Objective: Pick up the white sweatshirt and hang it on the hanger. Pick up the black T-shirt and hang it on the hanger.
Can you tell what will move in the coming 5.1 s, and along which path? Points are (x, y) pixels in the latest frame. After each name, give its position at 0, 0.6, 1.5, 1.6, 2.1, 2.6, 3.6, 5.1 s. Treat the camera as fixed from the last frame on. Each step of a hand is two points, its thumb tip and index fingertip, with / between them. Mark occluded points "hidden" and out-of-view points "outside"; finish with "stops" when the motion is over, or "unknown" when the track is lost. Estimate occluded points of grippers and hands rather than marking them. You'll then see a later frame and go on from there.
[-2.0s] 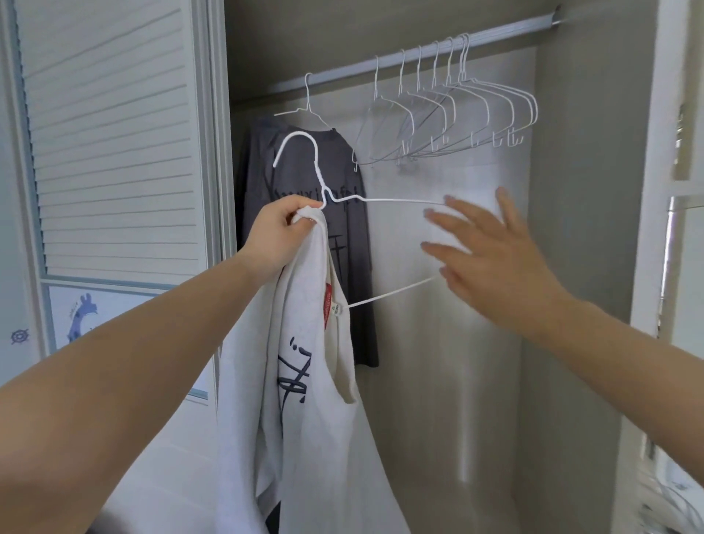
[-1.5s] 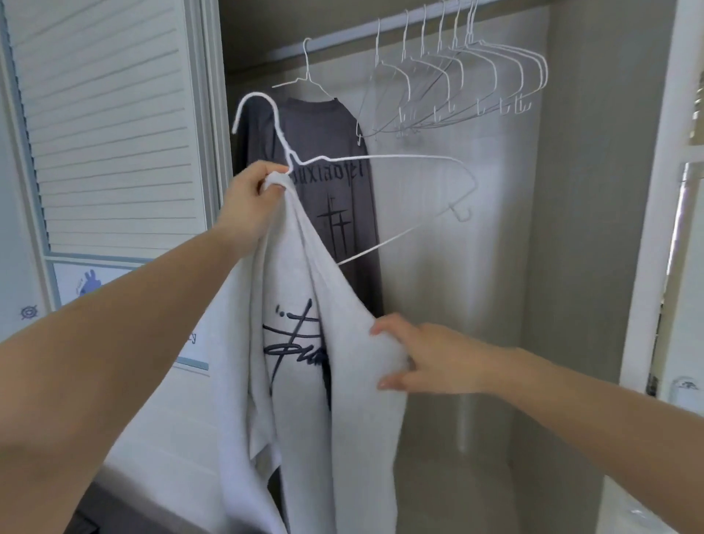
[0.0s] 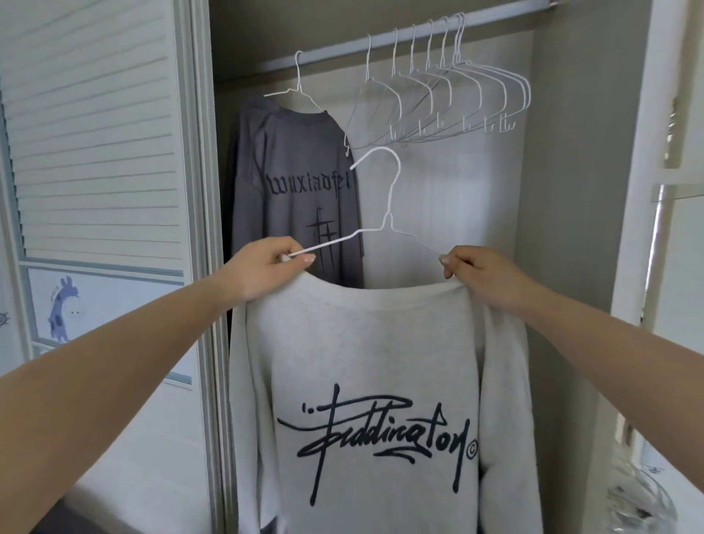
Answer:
white sweatshirt: (380, 413) (368, 386) (361, 247) (347, 232) (326, 195) (336, 195) (347, 246) (347, 246)
white wire hanger: (385, 248) (368, 219) (339, 127) (335, 118) (315, 86) (316, 97) (338, 104) hidden
left hand: (308, 254)/(304, 268) (291, 221)/(297, 234) (338, 158)/(345, 157) (340, 153)/(339, 146) (332, 138)/(331, 115) (333, 138)/(335, 120) (262, 201)/(263, 201) unknown
right hand: (440, 256)/(448, 278) (430, 236)/(424, 252) (352, 134)/(350, 137) (341, 127)/(335, 131) (322, 82)/(320, 90) (327, 98)/(322, 103) (272, 191)/(267, 184) unknown

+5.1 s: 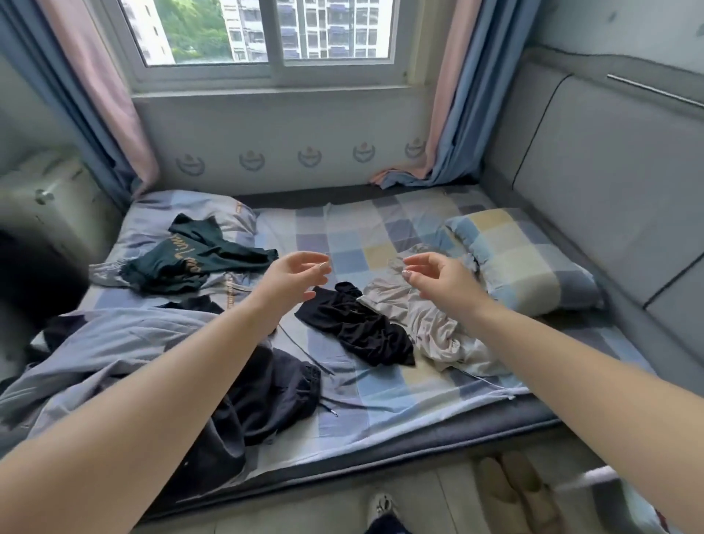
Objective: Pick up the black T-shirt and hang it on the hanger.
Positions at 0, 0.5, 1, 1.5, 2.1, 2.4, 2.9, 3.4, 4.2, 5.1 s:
black T-shirt: (357, 325) (357, 325) (354, 323) (354, 329) (371, 289) (391, 250) (527, 256) hidden hidden hidden
left hand: (329, 264)/(332, 260) (333, 274)/(334, 272) (340, 302)/(341, 298) (347, 313)/(346, 312) (332, 270)/(327, 267) (353, 215)/(356, 210) (529, 98)/(514, 126) unknown
right hand: (402, 272)/(401, 262) (383, 275)/(384, 272) (362, 311)/(363, 304) (354, 314)/(354, 312) (401, 279)/(410, 279) (456, 243)/(453, 236) outside unknown

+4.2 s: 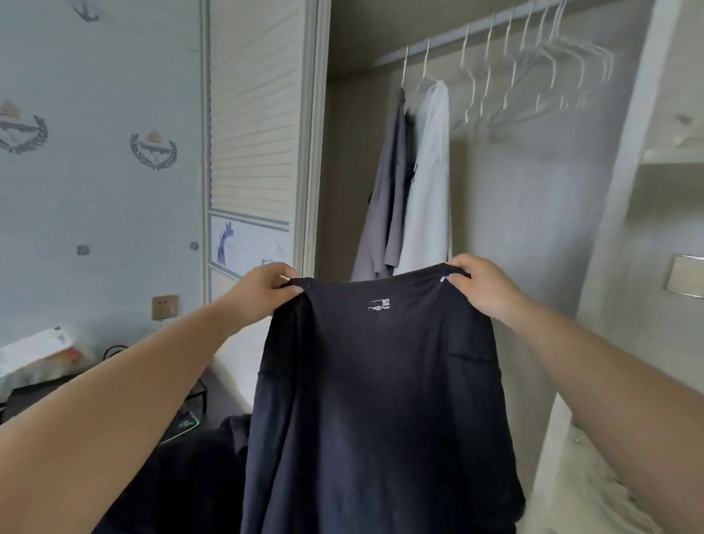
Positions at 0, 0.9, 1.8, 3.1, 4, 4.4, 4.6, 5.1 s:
black T-shirt: (380, 407) (391, 217) (382, 192) (372, 239) (374, 364) (382, 365) (380, 354) (345, 344)
white wire hanger: (463, 94) (463, 94) (451, 81) (468, 145) (452, 246) (451, 249) (444, 253) (421, 241)
left hand: (297, 288)/(298, 290) (382, 153)/(384, 152) (380, 151)/(382, 150) (370, 176)/(374, 173) (387, 266)/(387, 263) (386, 259)/(389, 259) (387, 242)/(390, 237) (368, 224)/(369, 221)
right hand: (448, 272)/(439, 271) (444, 108)/(453, 90) (462, 80)/(464, 69) (499, 117)/(495, 121) (528, 218)/(507, 219) (530, 219)/(504, 220) (502, 225)/(478, 225) (409, 305)/(402, 279)

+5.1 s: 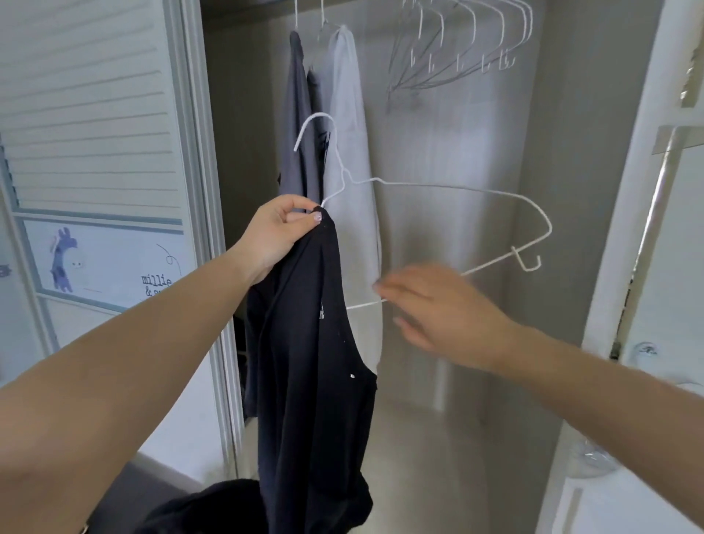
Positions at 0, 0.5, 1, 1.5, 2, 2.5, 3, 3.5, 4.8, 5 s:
black T-shirt: (313, 380) (282, 371) (268, 389) (282, 384) (307, 386) (360, 361) (365, 363) (392, 336) (414, 206) (409, 179)
white wire hanger: (396, 231) (355, 228) (298, 244) (276, 270) (316, 270) (368, 224) (364, 233) (386, 198) (394, 91) (380, 61)
left hand: (318, 216)/(319, 212) (276, 214)/(276, 210) (218, 228)/(234, 217) (208, 264)/(225, 254) (275, 268)/(291, 260) (292, 223)/(304, 213) (307, 233)/(317, 241) (338, 201)/(340, 213) (386, 97)/(403, 106) (381, 74)/(401, 86)
right hand: (402, 317)/(384, 284) (308, 354)/(313, 311) (327, 348)/(331, 361) (384, 301)/(384, 294) (359, 269)/(351, 258) (416, 221)/(410, 237) (435, 246)/(436, 250) (449, 191)/(443, 203) (402, 93)/(397, 100) (384, 66)/(383, 71)

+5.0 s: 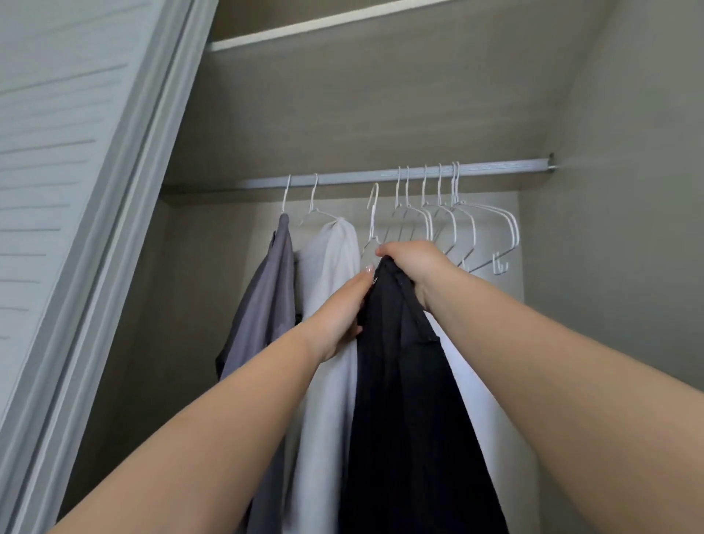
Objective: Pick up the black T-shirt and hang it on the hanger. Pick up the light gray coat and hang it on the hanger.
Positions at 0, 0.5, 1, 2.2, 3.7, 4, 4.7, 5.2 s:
black T-shirt: (412, 407) (333, 334) (343, 333) (249, 343) hidden hidden hidden hidden
white wire hanger: (374, 251) (341, 206) (319, 214) (252, 215) hidden hidden hidden hidden
left hand: (374, 265)/(398, 280) (340, 221)/(343, 221) (334, 236)/(327, 214) (274, 240)/(256, 215) unknown
right hand: (379, 257)/(378, 263) (348, 211)/(346, 216) (317, 217)/(316, 226) (264, 215)/(264, 221) unknown

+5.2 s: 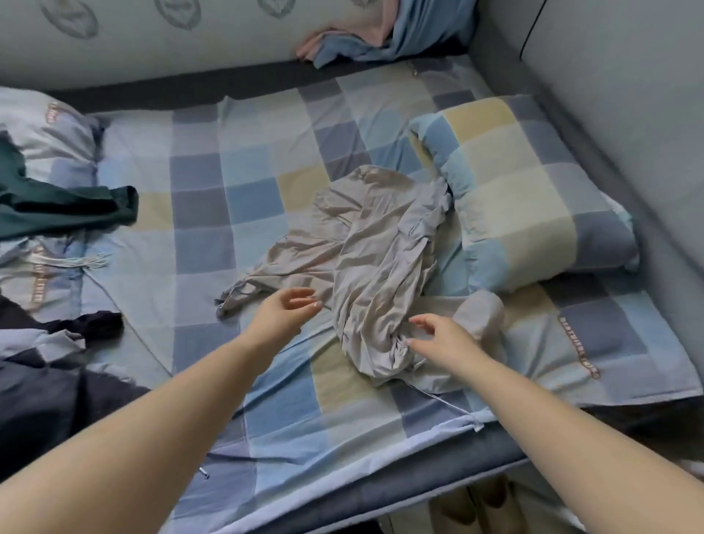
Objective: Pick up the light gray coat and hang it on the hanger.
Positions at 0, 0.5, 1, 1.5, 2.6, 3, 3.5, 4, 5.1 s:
light gray coat: (374, 270) (374, 282) (370, 268) (371, 283) (539, 303) hidden hidden hidden hidden
left hand: (320, 303)/(317, 292) (345, 342)/(330, 332) (355, 312)/(361, 311) (378, 112)/(379, 108) unknown
right hand: (401, 343)/(406, 323) (366, 375)/(370, 340) (374, 332)/(388, 319) (446, 172)/(442, 188) unknown

